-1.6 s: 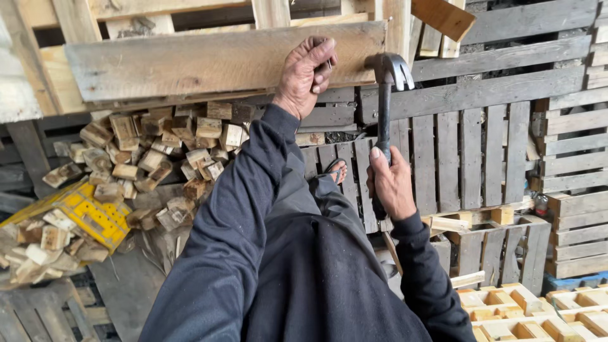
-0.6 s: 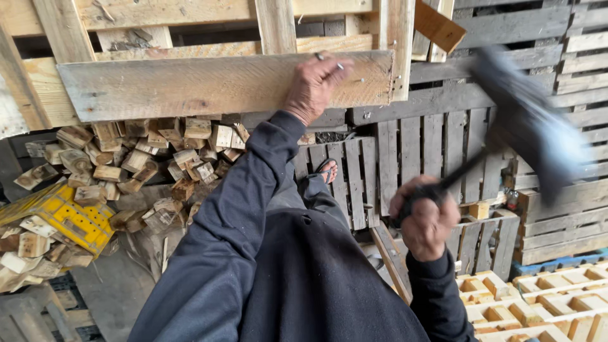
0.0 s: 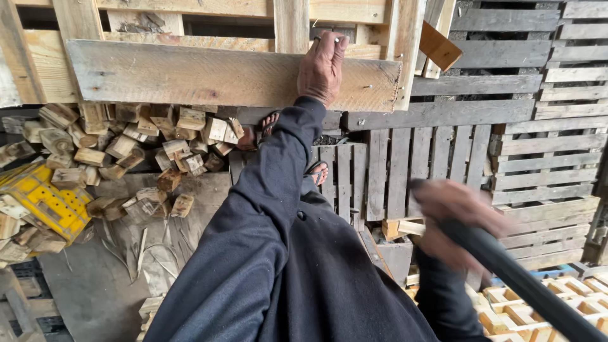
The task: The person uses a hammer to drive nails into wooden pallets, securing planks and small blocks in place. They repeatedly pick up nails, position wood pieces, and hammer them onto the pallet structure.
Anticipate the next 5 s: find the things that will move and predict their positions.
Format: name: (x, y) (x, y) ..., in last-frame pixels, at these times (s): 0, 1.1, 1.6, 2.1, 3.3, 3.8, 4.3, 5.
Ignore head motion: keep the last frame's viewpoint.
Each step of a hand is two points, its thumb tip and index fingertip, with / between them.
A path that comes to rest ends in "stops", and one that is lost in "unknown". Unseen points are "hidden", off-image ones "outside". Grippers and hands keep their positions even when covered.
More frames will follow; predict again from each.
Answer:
claw hammer with black grip: (518, 276) (415, 126) (397, 112) (396, 119) (368, 82) outside outside outside
long weathered wooden plank: (236, 78) (236, 78) (236, 78) (236, 78) (236, 78) (232, 37) (215, 36) (207, 43)
handful of steel nails: (337, 40) (339, 18) (332, 2) (333, 3) hidden hidden hidden (61, 65)
left hand: (344, 40)/(340, 44) (347, 13)/(339, 17) (338, 2)/(337, 8) (342, 1)/(338, 7) (244, 19)/(260, 34) (63, 43)/(57, 48) (66, 39)/(66, 43) (60, 52)/(80, 61)
right hand: (451, 222)/(424, 196) (406, 140)/(400, 153) (390, 134)/(397, 139) (390, 130)/(391, 139) (358, 120)/(365, 132) outside (173, 89)/(167, 77) (137, 78)/(152, 61)

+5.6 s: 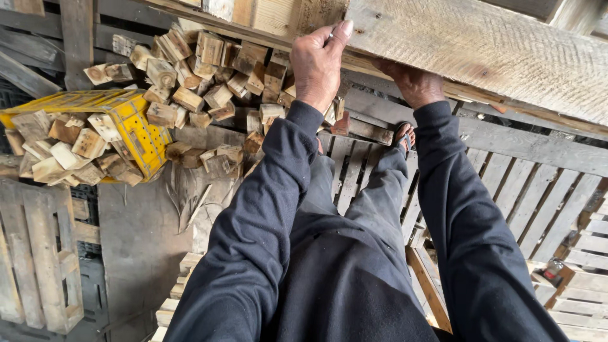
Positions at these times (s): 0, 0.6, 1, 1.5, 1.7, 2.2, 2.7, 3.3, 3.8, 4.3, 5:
claw hammer with black grip: outside outside outside outside outside (538, 110) (445, 119) (449, 103) (439, 108) (441, 106) (422, 154)
long weathered wooden plank: (489, 55) (497, 52) (522, 48) stops
handful of steel nails: (330, 36) (333, 51) (336, 62) (374, 65) hidden hidden hidden hidden hidden hidden hidden
single steel nail: hidden hidden hidden hidden hidden (408, 10) (408, 26) stops
left hand: (347, 25)/(347, 33) (347, 24)/(344, 29) (332, 36)/(342, 38) (370, 39)/(379, 39) (365, 42)/(372, 39) (410, 19)/(411, 10) (408, 36)/(415, 25) (402, 36)/(407, 28) outside outside outside
right hand: (390, 56)/(369, 40) (380, 62)/(367, 42) (393, 120)/(409, 72) outside outside (497, 168)/(487, 146) (432, 158)/(425, 163) (438, 164)/(436, 169) (427, 151)/(427, 158) (431, 149)/(432, 154) (402, 188)/(403, 208)

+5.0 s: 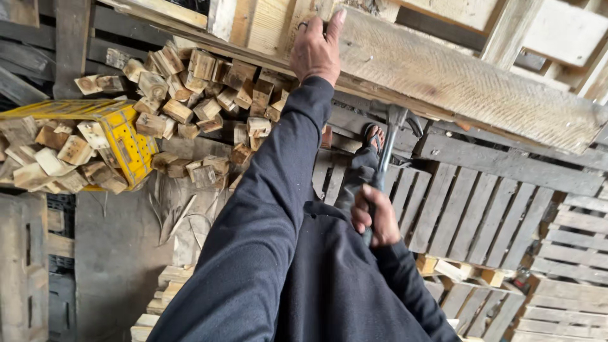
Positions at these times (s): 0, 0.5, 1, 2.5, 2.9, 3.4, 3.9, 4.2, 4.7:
claw hammer with black grip: (385, 160) (361, 129) (362, 134) (401, 130) (392, 106) (448, 22) (449, 11) (447, 89) outside
left hand: (341, 16)/(324, 31) (337, 21)/(323, 38) (336, 24)/(327, 30) (331, 9)/(318, 23) (333, 8)/(312, 23) outside/(320, 14) outside/(321, 3) outside/(329, 23) (321, 1)/(323, 22)
right hand: (367, 186)/(368, 203) (348, 130)/(342, 136) (352, 141)/(347, 145) (388, 172)/(389, 179) (387, 147)/(390, 151) (459, 58)/(445, 85) (465, 9)/(462, 47) (436, 130)/(436, 134) (561, 214)/(520, 162)

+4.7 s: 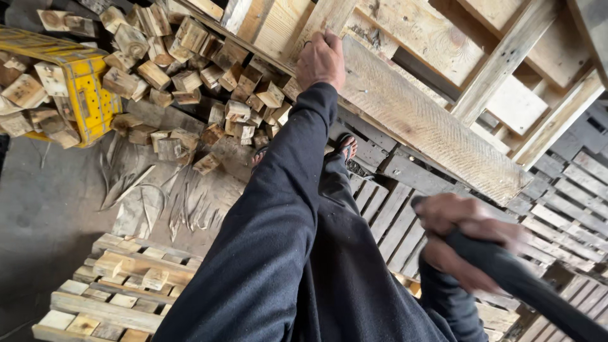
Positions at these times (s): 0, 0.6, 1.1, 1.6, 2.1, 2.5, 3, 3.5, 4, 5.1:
claw hammer with black grip: (513, 276) (389, 149) (388, 141) (383, 139) (390, 133) (392, 140) (390, 132) (390, 126) (387, 129) (388, 136)
handful of steel nails: hidden hidden hidden hidden hidden (300, 43) (326, 72) (338, 77) (332, 72) hidden
single steel nail: hidden hidden hidden hidden hidden hidden (335, 61) (341, 72) (336, 67) (351, 53)
left hand: (329, 30)/(326, 46) (331, 30)/(325, 39) (331, 30)/(327, 40) (324, 31)/(317, 33) (320, 31)/(313, 27) (294, 30)/(301, 20) (326, 52)/(332, 51) (337, 59)/(339, 58) (332, 51)/(334, 55) (351, 57)/(351, 50)
right hand: (459, 253)/(444, 211) (393, 187)/(388, 176) (400, 163)/(393, 174) (391, 166)/(390, 163) (388, 164)/(385, 166) (389, 172)/(385, 179) (387, 156)/(378, 169) (386, 153)/(377, 165) (383, 155)/(376, 167) (383, 162)/(380, 171)

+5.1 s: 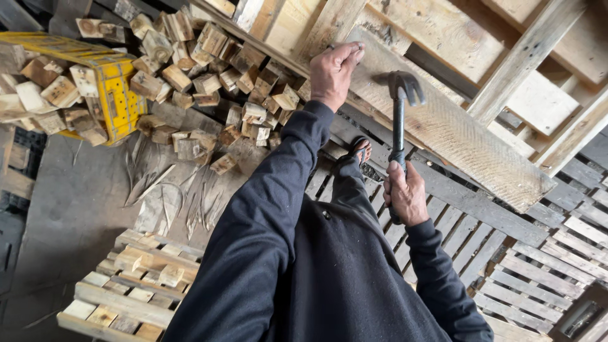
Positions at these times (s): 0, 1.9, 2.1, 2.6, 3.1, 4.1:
claw hammer with black grip: (398, 135) (398, 110) outside (590, 128) (387, 113) (523, 116)
left hand: (360, 52)/(360, 45) (313, 24)/(309, 31) (319, 23)/(309, 30) (321, 33)/(302, 23) (315, 37)/(301, 27) (401, 145)/(438, 92)
right hand: (392, 162)/(389, 172) (441, 131)/(424, 132) (595, 181)/(551, 130) (578, 185)/(540, 103) (387, 144)/(387, 142) (469, 188)/(460, 188)

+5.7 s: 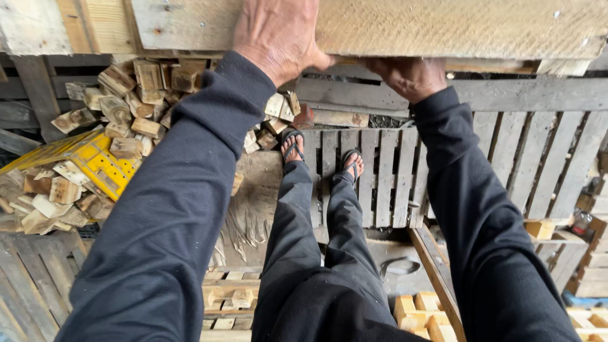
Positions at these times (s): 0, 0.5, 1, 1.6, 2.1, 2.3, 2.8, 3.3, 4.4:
right hand: (363, 63)/(369, 32) (372, 63)/(377, 38) (371, 65)/(377, 38) (369, 63)/(372, 42) (369, 60)/(377, 40) (368, 60)/(375, 40) (376, 142)/(406, 100) (386, 77)/(397, 60) (416, 118)/(426, 63)

